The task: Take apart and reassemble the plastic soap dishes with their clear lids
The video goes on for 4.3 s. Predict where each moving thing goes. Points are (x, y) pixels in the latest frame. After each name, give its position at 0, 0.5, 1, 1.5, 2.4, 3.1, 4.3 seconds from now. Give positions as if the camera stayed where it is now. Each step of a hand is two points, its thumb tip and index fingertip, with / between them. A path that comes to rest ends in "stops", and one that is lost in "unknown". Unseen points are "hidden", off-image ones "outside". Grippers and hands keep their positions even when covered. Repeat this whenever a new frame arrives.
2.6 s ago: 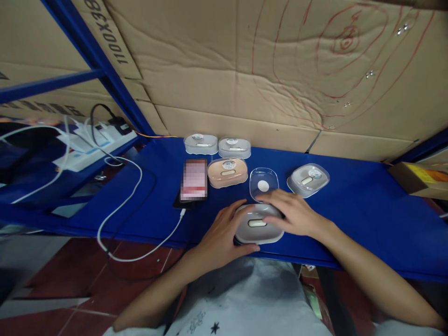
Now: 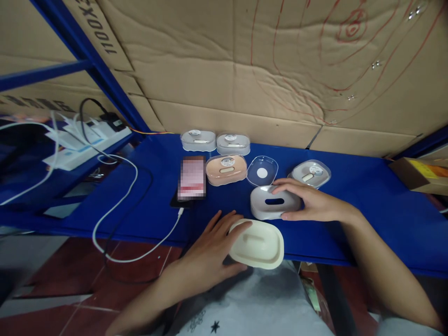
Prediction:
grey slotted soap dish tray: (275, 202) (273, 198) (274, 198) (275, 195) (253, 203) (251, 209) (250, 207)
cream soap dish base: (256, 244) (255, 235) (256, 230) (243, 216) (239, 220) hidden hidden
left hand: (244, 267)/(255, 225) (250, 261)/(255, 215) (251, 252)/(253, 211) (242, 237)/(224, 193) (247, 218)/(240, 189) (229, 196)/(240, 187) (239, 209)/(240, 190)
right hand: (283, 220)/(271, 196) (288, 180)/(272, 171) (270, 204)/(262, 184) (273, 213)/(266, 182) (251, 226)/(253, 188) (248, 234)/(249, 190) (272, 189)/(264, 168)

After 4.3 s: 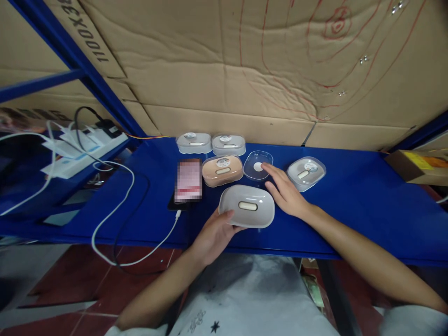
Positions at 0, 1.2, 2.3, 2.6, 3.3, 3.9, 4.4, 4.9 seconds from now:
clear soap dish lid: (258, 165) (261, 221) (259, 224) (256, 213) (259, 198) (260, 191) (257, 203) (264, 174)
grey slotted soap dish tray: (247, 206) (254, 222) (255, 222) (252, 215) (258, 201) (259, 194) (256, 205) (263, 177)
left hand: (234, 208)/(237, 190) (243, 216)/(250, 199) (241, 219)/(253, 206) (241, 220)/(247, 198) (241, 211)/(231, 184) (248, 218)/(241, 189) (251, 223)/(241, 191) (250, 223)/(245, 196)
right hand: (268, 187)/(259, 167) (259, 200)/(252, 184) (260, 209)/(254, 192) (255, 230)/(249, 188) (261, 220)/(252, 184) (261, 209)/(253, 181) (261, 223)/(246, 198) (266, 193)/(263, 183)

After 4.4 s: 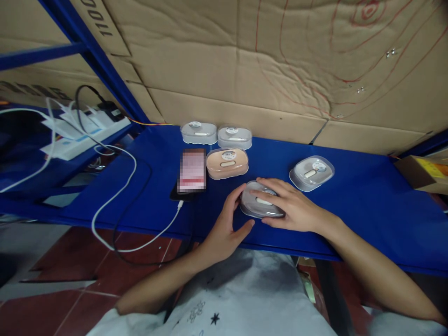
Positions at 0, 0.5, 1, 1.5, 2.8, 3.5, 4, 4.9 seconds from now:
clear soap dish lid: (262, 200) (270, 170) (271, 145) stops
grey slotted soap dish tray: (261, 202) (270, 173) (271, 148) stops
clear soap dish lid: (312, 172) (312, 172) (312, 172) (312, 172) (298, 176) (283, 171) (290, 163) (290, 163)
grey slotted soap dish tray: (311, 175) (311, 175) (311, 175) (311, 175) (296, 179) (263, 209) (256, 205) (277, 177)
left hand: (255, 220)/(246, 186) (253, 219)/(250, 191) (252, 220)/(255, 200) (253, 221)/(257, 204) (255, 223)/(260, 207) (256, 229)/(249, 191) (254, 224)/(242, 188) (256, 236)/(254, 200)
right hand: (264, 220)/(251, 193) (272, 190)/(269, 179) (267, 191)/(269, 175) (264, 171)/(264, 158) (299, 176)/(299, 161) (282, 182)/(285, 161) (264, 227)/(255, 209) (265, 227)/(254, 194)

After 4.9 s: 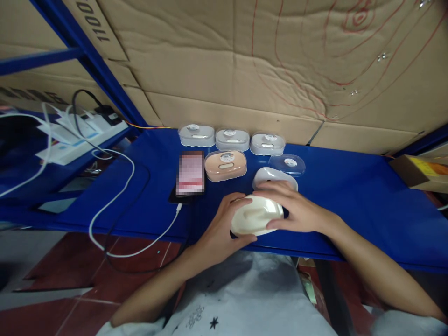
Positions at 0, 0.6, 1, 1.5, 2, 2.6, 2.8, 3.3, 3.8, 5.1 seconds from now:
clear soap dish lid: (287, 164) (287, 164) (287, 164) (287, 164) (287, 164) (286, 167) (282, 174) (252, 201) (248, 206) (252, 207)
grey slotted soap dish tray: (274, 178) (268, 177) (270, 177) (247, 197) (246, 198) (248, 200) (248, 201) (249, 206) (247, 208) (251, 210)
cream soap dish base: (257, 216) (249, 205) (238, 197) (231, 213) hidden hidden hidden hidden hidden hidden
left hand: (255, 238)/(252, 201) (242, 207)/(242, 195) (223, 191)/(227, 184) (222, 189)/(239, 188) (228, 196)/(234, 185) (230, 195)/(236, 186) (230, 195)/(238, 187) (229, 195)/(240, 191) (233, 200)/(240, 191) (230, 194)/(241, 191)
right hand: (264, 228)/(253, 195) (266, 209)/(255, 182) (273, 194)/(267, 185) (255, 221)/(245, 209) (258, 218)/(243, 212) (280, 179)/(280, 158) (279, 188)/(276, 168) (261, 225)/(251, 198) (256, 231)/(244, 206) (258, 240)/(247, 199)

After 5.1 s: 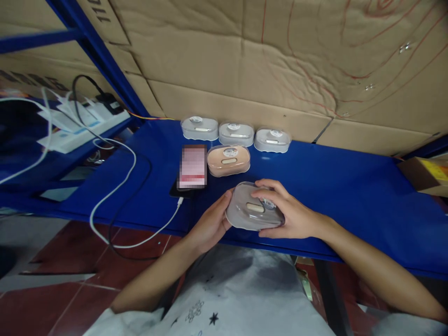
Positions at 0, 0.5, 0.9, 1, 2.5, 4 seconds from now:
clear soap dish lid: (256, 204) (290, 170) (307, 154) (307, 154) (309, 147) (309, 147)
grey slotted soap dish tray: (254, 207) (288, 173) (306, 156) (307, 156) (308, 150) (308, 150)
clear soap dish lid: (229, 159) (229, 159) (229, 159) (229, 159) (266, 168) (266, 158)
pink slotted soap dish tray: (229, 161) (229, 161) (229, 161) (229, 161) (254, 197) (266, 181)
left hand: (232, 190)/(244, 188) (253, 216)/(255, 193) (254, 223)/(263, 208) (253, 224)/(262, 207) (247, 217)/(248, 191) (255, 248)/(259, 222)
right hand: (260, 238)/(251, 196) (288, 188)/(287, 162) (307, 166)/(309, 147) (311, 164)/(313, 148) (274, 177)/(270, 164) (264, 196)/(259, 181)

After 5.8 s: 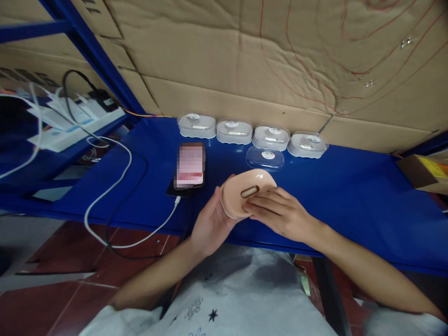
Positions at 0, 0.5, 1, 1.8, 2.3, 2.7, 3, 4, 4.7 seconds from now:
clear soap dish lid: (265, 158) (265, 159) (264, 165) (246, 195) (244, 196) (251, 179) (237, 158) (229, 170) (232, 137)
pink slotted soap dish tray: (249, 192) (247, 192) (253, 205) (246, 199) (244, 199) (251, 182) (238, 161) (229, 173) (231, 141)
grey soap dish with lid: (234, 132) (234, 132) (234, 132) (234, 132) (234, 132) (234, 132) (234, 132) (265, 161) (276, 189)
left hand: (224, 185)/(236, 176) (233, 188)/(239, 180) (230, 187)/(248, 188) (219, 181)/(243, 182) (218, 181)/(244, 181) (226, 186)/(240, 180) (236, 195)/(244, 182) (253, 217)/(258, 193) (245, 217)/(251, 203)
right hand: (254, 217)/(239, 212) (271, 178)/(265, 159) (267, 183)/(269, 160) (259, 219)/(249, 190) (257, 222)/(247, 187) (257, 203)/(256, 169) (246, 175)/(241, 151) (271, 177)/(267, 164) (238, 157)/(236, 139)

